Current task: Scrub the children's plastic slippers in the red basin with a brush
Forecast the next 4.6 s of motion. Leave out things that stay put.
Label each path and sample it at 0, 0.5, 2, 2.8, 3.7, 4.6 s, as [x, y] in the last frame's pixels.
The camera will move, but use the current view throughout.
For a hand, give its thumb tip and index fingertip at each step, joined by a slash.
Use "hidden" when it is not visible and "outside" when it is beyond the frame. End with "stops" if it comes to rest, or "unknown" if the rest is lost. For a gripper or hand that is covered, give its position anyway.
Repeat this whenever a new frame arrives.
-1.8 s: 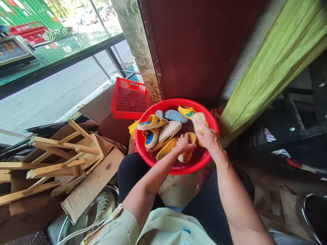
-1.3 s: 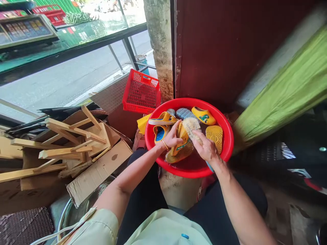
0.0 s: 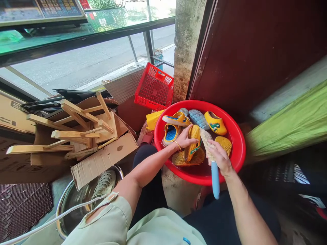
scrub brush with blue handle: [212, 160] [210, 151] [235, 153] [215, 151] [211, 148] [201, 149]
yellow cartoon sandal with teal trim: [193, 143] [187, 135] [183, 128] stops
yellow dinosaur clog: [188, 159] [188, 159] [197, 161] [202, 135] [195, 130] [193, 123]
left hand: [199, 142]/[193, 125] [193, 134]/[194, 122] [201, 168]/[201, 151] [206, 148]/[199, 125] [188, 119]/[199, 123] [193, 116]/[192, 112]
right hand: [208, 147]/[207, 141] [209, 139]/[207, 135] [233, 140]/[235, 135] [216, 145]/[219, 135] [212, 146]/[209, 137] [198, 153]/[193, 145]

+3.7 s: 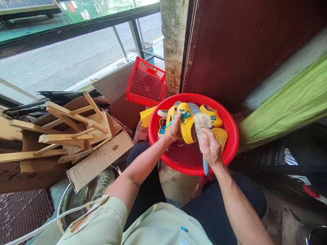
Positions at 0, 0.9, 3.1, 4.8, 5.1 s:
scrub brush with blue handle: [204, 140] [195, 141] hidden [204, 143] [226, 143]
yellow dinosaur clog: [186, 122] [184, 116] [203, 131] [173, 114] [171, 118]
left hand: [180, 112]/[191, 115] [185, 108]/[184, 105] [204, 128]/[201, 117] [172, 106]/[174, 107] [177, 116]/[173, 109]
right hand: [204, 138]/[201, 129] [191, 145]/[187, 138] unknown

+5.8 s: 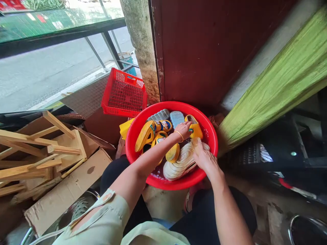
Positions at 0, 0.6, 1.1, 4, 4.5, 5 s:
scrub brush with blue handle: [201, 151] [215, 150] [198, 144] [190, 137] [179, 144] [174, 157]
yellow dinosaur clog: [194, 127] [195, 126] [172, 136] [170, 145] [161, 137] [165, 134]
left hand: [191, 132]/[192, 123] [196, 125]/[192, 131] [170, 127]/[175, 138] [162, 138]/[168, 142] [152, 127]/[158, 129] [161, 132]/[167, 133]
right hand: [195, 153]/[199, 139] [210, 146]/[214, 136] [191, 150]/[204, 133] [186, 139]/[188, 130] [179, 150]/[179, 138] [171, 142]/[171, 133]

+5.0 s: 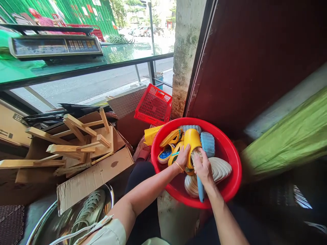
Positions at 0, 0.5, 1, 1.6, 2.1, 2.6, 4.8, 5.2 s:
scrub brush with blue handle: [198, 170] [206, 172] [217, 172] [225, 171] [226, 171] [227, 172] [220, 167] [211, 172]
yellow dinosaur clog: [192, 146] [190, 136] [193, 138] [178, 138] [178, 145] stops
light blue child's clog: [207, 144] [207, 144] [207, 144] [207, 144] [207, 144] [207, 144] [201, 147] [192, 161]
left hand: [189, 144]/[192, 146] [191, 142]/[183, 134] [192, 144]/[187, 135] [179, 144]/[179, 134] [194, 163]/[197, 160] [195, 166]/[197, 164] [198, 149]/[204, 151] [191, 165]/[194, 163]
right hand: [197, 155]/[197, 147] [203, 165]/[201, 157] [215, 167]/[216, 157] [220, 160]/[230, 152] unknown

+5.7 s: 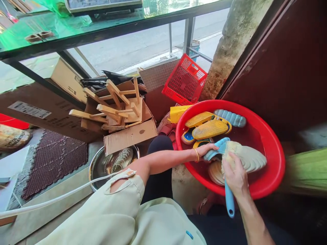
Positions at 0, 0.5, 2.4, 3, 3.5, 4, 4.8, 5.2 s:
scrub brush with blue handle: [230, 174] [248, 162] [256, 173] [233, 169] [230, 152] [247, 163] [271, 172] [264, 173]
light blue child's clog: [217, 149] [216, 146] [240, 127] [233, 130] [211, 125] [209, 122] [206, 119] [205, 121]
left hand: [218, 149]/[219, 154] [211, 140]/[218, 145] [230, 150]/[234, 124] [235, 149]/[228, 120] [215, 121]/[219, 124] unknown
right hand: [225, 161]/[229, 153] [248, 152]/[252, 148] [262, 157]/[254, 155] [234, 150]/[232, 149] [229, 158]/[233, 147] [251, 156]/[254, 148] [282, 162]/[284, 160] [271, 161]/[276, 159]

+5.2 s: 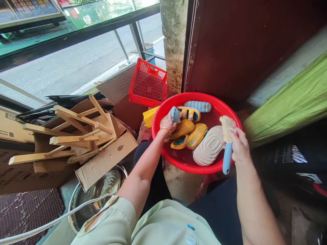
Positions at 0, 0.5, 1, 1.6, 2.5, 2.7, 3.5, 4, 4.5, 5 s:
scrub brush with blue handle: [228, 142] [223, 141] [223, 142] [223, 142] [221, 142] [220, 142] stops
light blue child's clog: [175, 115] [176, 117] [179, 119] [182, 120] [183, 123] [183, 123] [184, 123] [184, 122] [184, 123] [185, 127]
left hand: [176, 123]/[171, 113] [180, 126]/[175, 115] [181, 129]/[181, 118] [184, 132]/[185, 120] [184, 132]/[185, 123] [185, 132]/[185, 123] [184, 132]/[185, 122] [185, 132]/[185, 122] [186, 132]/[185, 123] [189, 137]/[188, 127]
right hand: [228, 130]/[233, 127] [220, 131]/[228, 126] [219, 131]/[226, 126] [219, 131]/[226, 126] [216, 132]/[224, 127] [215, 132]/[223, 127] [214, 133]/[222, 127] stops

